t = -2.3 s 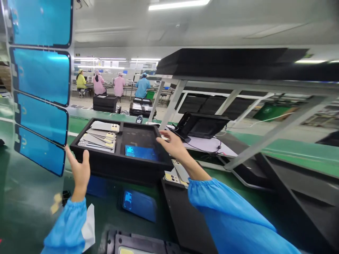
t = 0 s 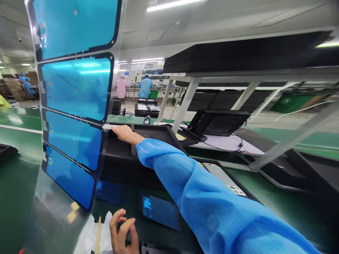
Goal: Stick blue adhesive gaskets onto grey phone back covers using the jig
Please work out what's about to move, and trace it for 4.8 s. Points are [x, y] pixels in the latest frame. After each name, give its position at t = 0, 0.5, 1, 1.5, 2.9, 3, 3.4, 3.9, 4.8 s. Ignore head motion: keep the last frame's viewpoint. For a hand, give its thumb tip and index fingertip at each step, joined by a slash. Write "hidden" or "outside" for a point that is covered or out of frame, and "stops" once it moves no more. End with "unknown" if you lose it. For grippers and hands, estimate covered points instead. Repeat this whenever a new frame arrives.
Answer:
thick stack of grey phone back covers: [110, 131] [109, 135] [170, 171] outside hidden hidden hidden hidden hidden
left hand: [127, 224]/[133, 221] [127, 221]/[134, 219] [132, 245]/[125, 218] unknown
right hand: [114, 138]/[113, 132] [108, 139]/[108, 134] [158, 174]/[149, 163] unknown

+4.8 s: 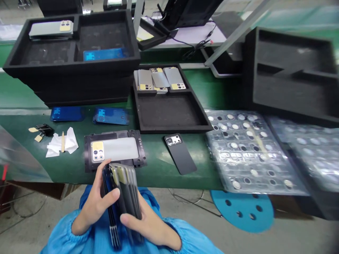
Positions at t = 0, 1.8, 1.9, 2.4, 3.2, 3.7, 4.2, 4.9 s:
thick stack of grey phone back covers: [121, 203] [88, 182] [79, 177] [52, 157] [77, 139] [75, 144] [66, 136] [65, 30]
grey phone back cover with blue inner film: [105, 54] [105, 54] [105, 54] [105, 54] [82, 45] [75, 128] hidden hidden
left hand: [117, 185]/[110, 160] [31, 216]/[64, 145] [19, 194]/[66, 133] [1, 136]/[31, 103] [52, 115]/[72, 108] [43, 125]/[61, 112] [47, 133]/[44, 118] [62, 145]/[40, 124]
right hand: [124, 218]/[113, 179] [103, 203]/[80, 184] [102, 189]/[76, 187] [97, 130]/[99, 130] [61, 36]/[61, 35] [79, 132]/[69, 138] [84, 155]/[80, 132] [80, 54]/[83, 31]

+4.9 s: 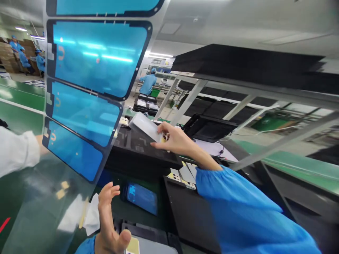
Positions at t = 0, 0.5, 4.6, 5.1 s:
thick stack of grey phone back covers: [148, 129] [137, 122] [134, 119] [184, 222]
thin stack of grey phone back covers: [123, 121] hidden [107, 164] [172, 193]
left hand: [123, 232]/[107, 192] [121, 199]/[127, 195] [98, 142]/[100, 136] [191, 198]/[159, 162]
right hand: [153, 145]/[161, 135] [141, 136]/[148, 128] [123, 117]/[125, 115] [182, 248]/[167, 208]

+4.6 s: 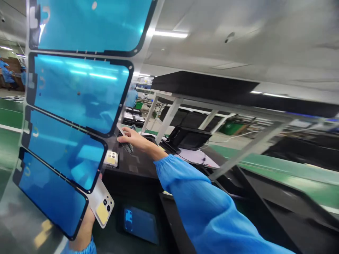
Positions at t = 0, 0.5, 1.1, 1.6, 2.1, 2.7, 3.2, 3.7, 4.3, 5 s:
thick stack of grey phone back covers: [124, 138] outside outside outside outside outside outside outside outside outside
thin stack of grey phone back covers: [100, 201] [162, 226] hidden hidden hidden hidden hidden hidden hidden hidden
left hand: [88, 169]/[90, 160] [198, 240]/[155, 188] [228, 253]/[182, 208] [226, 252]/[182, 205] [224, 250]/[182, 206] [218, 246]/[179, 205] [204, 238]/[177, 203] [203, 231]/[179, 201] [216, 243]/[178, 200] [227, 253]/[183, 202]
right hand: [114, 138]/[115, 135] outside/[172, 247] outside outside outside outside outside outside outside outside

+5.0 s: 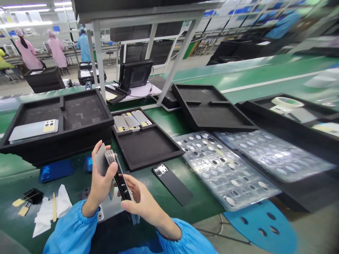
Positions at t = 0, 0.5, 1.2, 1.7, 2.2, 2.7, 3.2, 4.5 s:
thick stack of grey phone back covers: [121, 183] outside outside [137, 240] [139, 239] [139, 239] [134, 243] [128, 237]
left hand: [113, 160]/[100, 142] [110, 195]/[124, 198] [99, 242]/[128, 229] [138, 233]/[110, 190] [130, 221]/[112, 188] [128, 217]/[112, 187] [125, 217]/[106, 189] [125, 211]/[104, 185]
right hand: [119, 208]/[114, 180] outside/[135, 225] outside/[146, 243] outside/[128, 222] outside/[129, 221] outside/[128, 224] outside/[125, 228] outside/[118, 225]

